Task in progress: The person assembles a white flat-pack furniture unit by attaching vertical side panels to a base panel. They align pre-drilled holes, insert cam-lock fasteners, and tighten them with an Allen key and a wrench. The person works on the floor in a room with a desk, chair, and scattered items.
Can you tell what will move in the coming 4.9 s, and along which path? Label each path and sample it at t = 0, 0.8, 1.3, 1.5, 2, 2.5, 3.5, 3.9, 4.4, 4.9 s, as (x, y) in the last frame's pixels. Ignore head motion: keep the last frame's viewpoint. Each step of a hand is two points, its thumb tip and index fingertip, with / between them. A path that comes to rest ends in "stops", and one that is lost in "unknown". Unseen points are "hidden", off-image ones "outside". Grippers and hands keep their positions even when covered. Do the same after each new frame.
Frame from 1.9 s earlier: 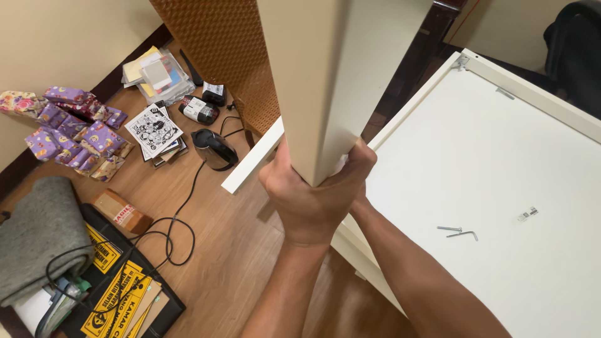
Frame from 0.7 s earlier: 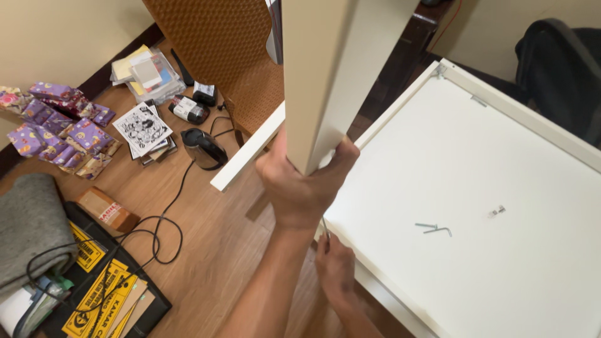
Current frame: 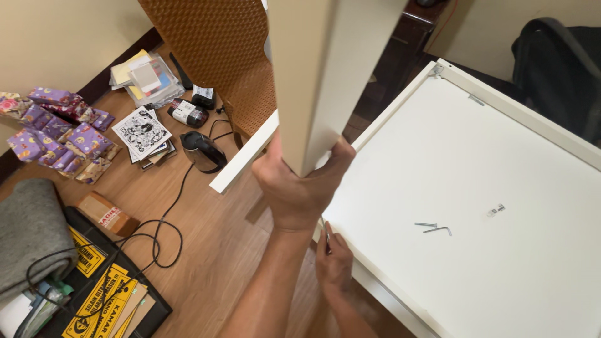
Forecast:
white table leg: (315, 117) (314, 118) (327, 116) (331, 116) (325, 116) (322, 117) (307, 114) (304, 114) (299, 108) (316, 110)
silver wrench: (326, 236) (344, 192) hidden hidden hidden hidden (327, 227) (360, 204) hidden hidden
left hand: (338, 134)/(320, 137) (341, 131)/(322, 129) (340, 129)/(314, 124) (344, 129)/(312, 116) (336, 126)/(311, 124) (336, 130)/(318, 136) (338, 132)/(321, 137) (333, 128)/(317, 130) (334, 131)/(328, 137) (344, 136)/(332, 135)
right hand: (322, 233)/(325, 224) (354, 166)/(355, 168) (317, 151)/(314, 155) (318, 148)/(316, 156) (323, 138)/(315, 151) (302, 162)/(314, 154) (321, 235)/(326, 245) (361, 199)/(366, 203) (322, 164)/(332, 160) (324, 163)/(331, 164)

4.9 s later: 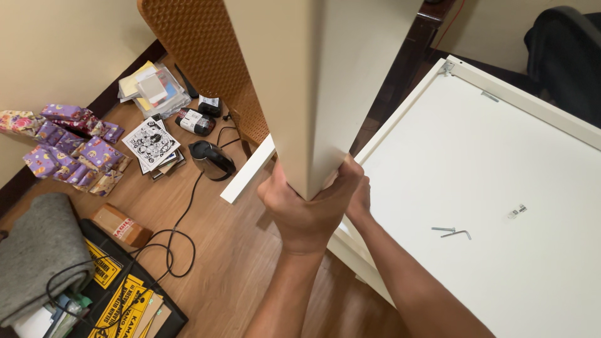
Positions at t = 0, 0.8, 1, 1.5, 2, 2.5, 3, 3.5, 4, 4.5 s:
white table leg: (315, 131) (323, 129) (323, 130) (308, 121) (296, 123) (287, 130) (289, 131) (294, 128) (295, 124) (306, 125)
silver wrench: hidden hidden hidden (338, 243) (336, 236) (333, 230) (333, 228) (331, 229) (336, 219) (360, 190)
left hand: (347, 158)/(333, 158) (353, 158)/(326, 150) (351, 158)/(326, 150) (346, 153)/(327, 152) (337, 148)/(320, 149) (336, 147)/(329, 150) (336, 146)/(328, 148) (336, 146)/(321, 147) (334, 147)/(318, 150) (338, 149)/(326, 152)
right hand: (330, 174)/(336, 173) (304, 176)/(312, 162) (304, 177)/(309, 164) (333, 246)/(336, 233) (337, 243)/(342, 234) (332, 243)/(337, 231) (335, 239)/(337, 234) (332, 237)/(333, 233) (339, 225)/(337, 227) (365, 177)/(369, 187)

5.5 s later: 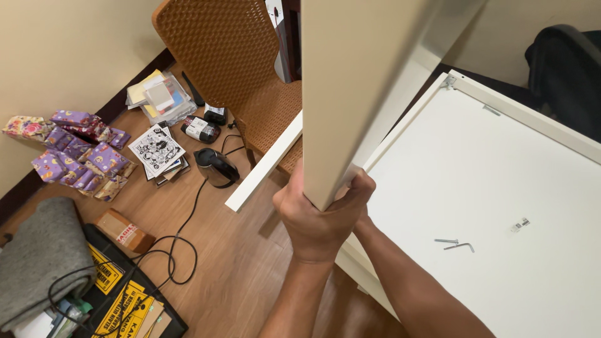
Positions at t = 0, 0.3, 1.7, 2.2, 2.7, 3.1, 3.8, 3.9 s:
white table leg: (343, 141) (346, 140) (331, 143) (331, 143) (322, 141) (316, 139) (339, 141) (343, 140)
silver wrench: hidden hidden (346, 244) (354, 241) (362, 239) (369, 212) hidden hidden
right hand: (323, 180)/(328, 164) (317, 186)/(320, 169) (343, 248)/(346, 257) (338, 246)/(343, 254) (364, 245)/(369, 253) (373, 202)/(379, 208) (342, 190)/(339, 190) (340, 191)/(341, 191)

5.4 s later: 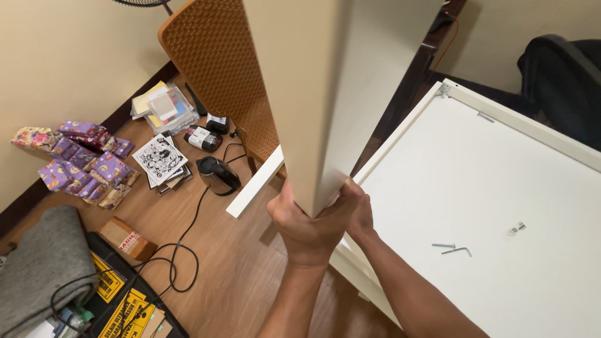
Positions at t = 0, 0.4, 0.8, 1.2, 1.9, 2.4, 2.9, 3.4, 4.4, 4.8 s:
white table leg: (321, 146) (326, 146) (325, 147) (322, 142) (324, 144) (332, 147) (323, 139) (326, 141) (324, 138) (308, 126)
silver wrench: hidden hidden hidden hidden hidden hidden (351, 265) (371, 249) (373, 217) (373, 217)
left hand: (353, 181)/(333, 176) (356, 178)/(333, 176) (356, 178)/(337, 176) (352, 175)/(335, 173) (354, 174)/(339, 172) (357, 175)/(334, 171) (353, 173)/(339, 175) (353, 171)/(338, 170) (351, 166)/(334, 166) (339, 147)/(328, 154)
right hand: (327, 194)/(330, 181) (320, 197)/(329, 185) (327, 192)/(330, 182) (323, 195)/(328, 186) (321, 189)/(325, 180) (325, 199)/(323, 194) (340, 259)/(342, 260) (362, 254)/(364, 259) (332, 227)/(339, 235) (334, 229)/(334, 229)

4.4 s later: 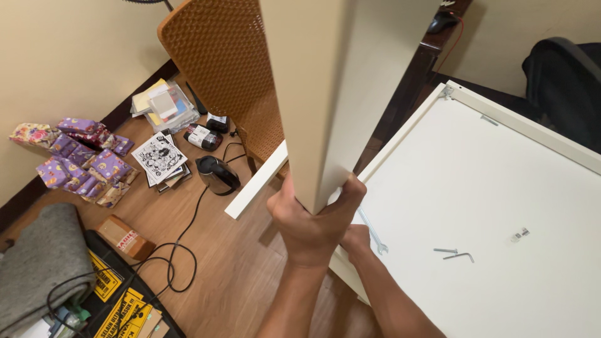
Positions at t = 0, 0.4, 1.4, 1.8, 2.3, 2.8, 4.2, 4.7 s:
white table leg: (324, 143) (308, 130) (295, 128) (295, 129) (304, 129) (309, 131) (308, 135) (294, 133)
left hand: (351, 172)/(334, 171) (339, 152)/(328, 159) (333, 151)/(322, 159) (333, 151)/(322, 158) (337, 151)/(328, 157) (341, 153)/(331, 160) (341, 156)/(328, 164) (331, 155)/(318, 162)
right hand: (331, 229)/(338, 237) (333, 230)/(333, 230) (332, 227)/(333, 231) (333, 224)/(334, 226) (333, 226)/(335, 220) (336, 226)/(335, 229) (334, 225)/(334, 222) (333, 226)/(335, 219)

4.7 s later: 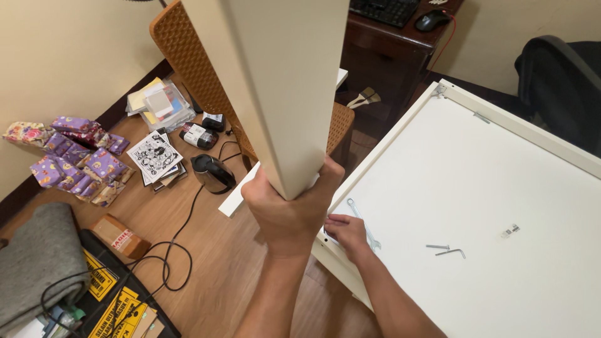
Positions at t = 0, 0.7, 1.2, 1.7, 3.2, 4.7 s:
white table leg: (284, 133) (225, 140) (314, 150) (429, 154) (295, 128) (285, 131)
silver bolt: hidden (332, 227) (362, 217) (423, 232) (432, 212) (432, 212)
left hand: (321, 155)/(309, 162) (284, 167)/(276, 173) (326, 197)/(317, 196) (394, 224)/(382, 215) (272, 210)/(261, 172) (272, 168)/(272, 156)
right hand: (327, 226)/(329, 219) (327, 233)/(327, 226) (360, 220)/(363, 217) (426, 235)/(431, 232) (302, 129)/(298, 142) (297, 128)/(302, 136)

